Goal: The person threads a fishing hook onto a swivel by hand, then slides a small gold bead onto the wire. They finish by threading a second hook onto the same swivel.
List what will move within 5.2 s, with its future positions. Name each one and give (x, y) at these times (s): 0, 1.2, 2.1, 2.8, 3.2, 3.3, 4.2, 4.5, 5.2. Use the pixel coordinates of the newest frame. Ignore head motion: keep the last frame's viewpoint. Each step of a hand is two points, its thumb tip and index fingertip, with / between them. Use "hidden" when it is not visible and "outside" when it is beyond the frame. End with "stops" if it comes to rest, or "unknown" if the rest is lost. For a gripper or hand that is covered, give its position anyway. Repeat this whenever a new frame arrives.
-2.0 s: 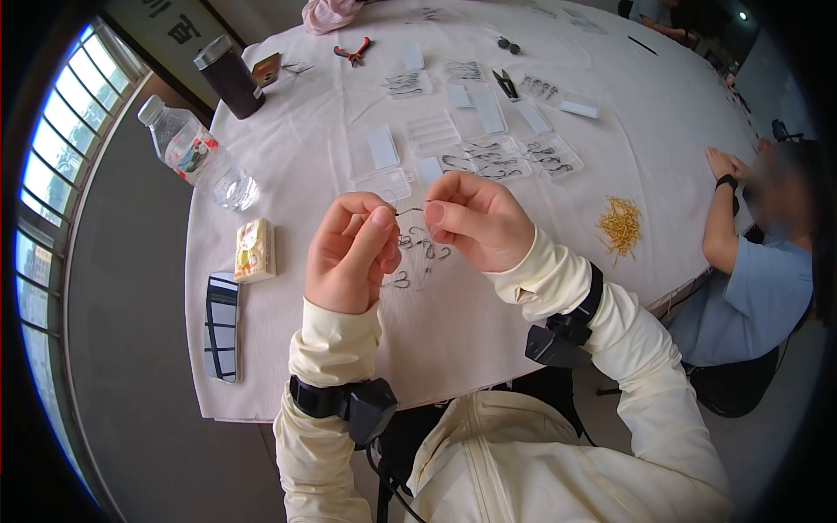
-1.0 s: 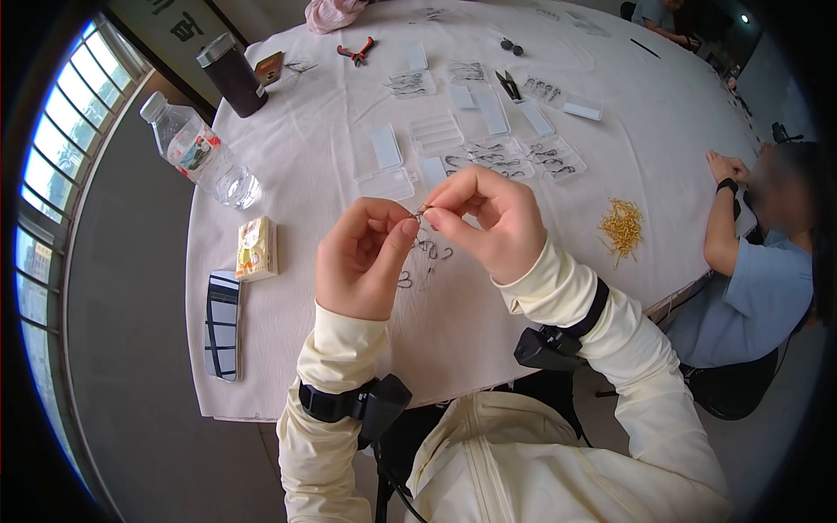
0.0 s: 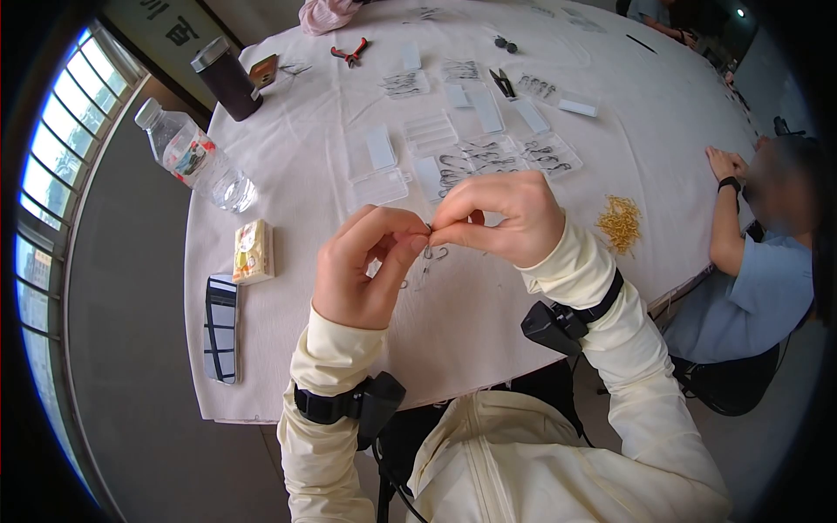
small dark metal fishing hook: hidden (412, 214) (413, 223) (418, 224) stops
small metal fishing swivel: (430, 230) (402, 217) (408, 224) (411, 224) (415, 223) (417, 221) (421, 229) (419, 233) (427, 224)
left hand: (417, 240)/(416, 235) (383, 216)/(390, 213) (400, 223)/(399, 226) (398, 221)/(403, 226) (402, 225)/(403, 226) (402, 226)/(403, 226) (408, 235)/(409, 237) (405, 228)/(407, 232) (406, 224)/(411, 222)
right hand: (438, 237)/(445, 223) (428, 214)/(413, 222) (426, 217)/(424, 213) (434, 227)/(441, 222) (435, 226)/(440, 224) (436, 225)/(440, 222) (428, 238)/(458, 217) (439, 219)/(425, 218) (444, 223)/(440, 220)

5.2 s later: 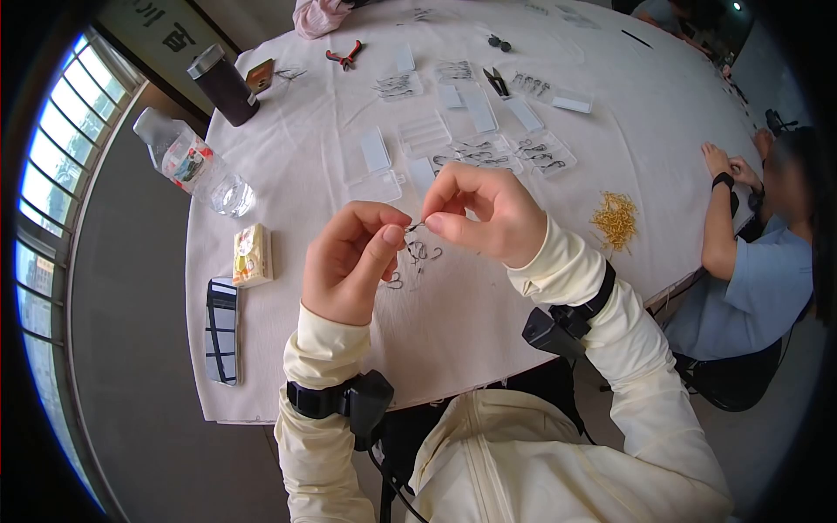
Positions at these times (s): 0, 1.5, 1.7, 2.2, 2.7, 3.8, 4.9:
left hand: (396, 226)/(402, 223) (404, 229)/(407, 227) (410, 232)/(409, 228) stops
right hand: (434, 223)/(431, 220) (441, 214)/(443, 209) (437, 215)/(440, 210) (436, 215)/(433, 208) (434, 222)/(434, 216) stops

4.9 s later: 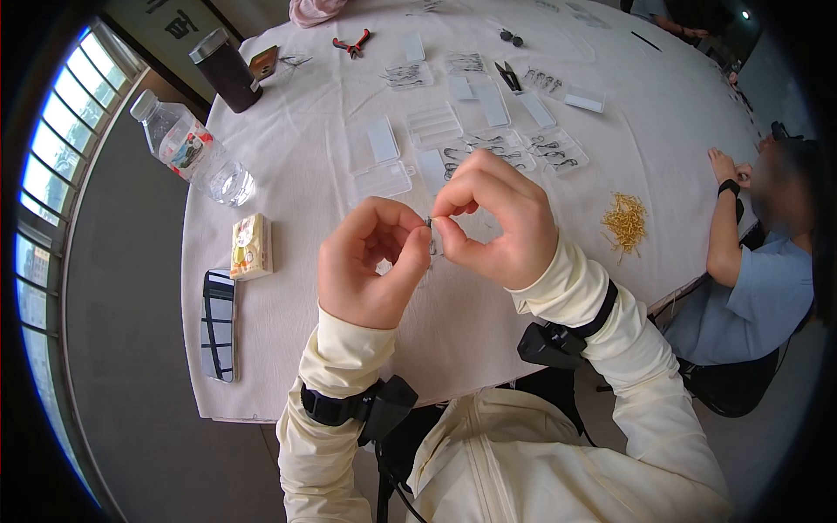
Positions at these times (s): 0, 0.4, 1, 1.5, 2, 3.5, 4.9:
left hand: (423, 232)/(417, 232) (426, 232)/(420, 229) (424, 231)/(421, 227) (422, 228)/(418, 223) (412, 222)/(414, 219) (422, 222)/(426, 215) (420, 223)/(420, 224)

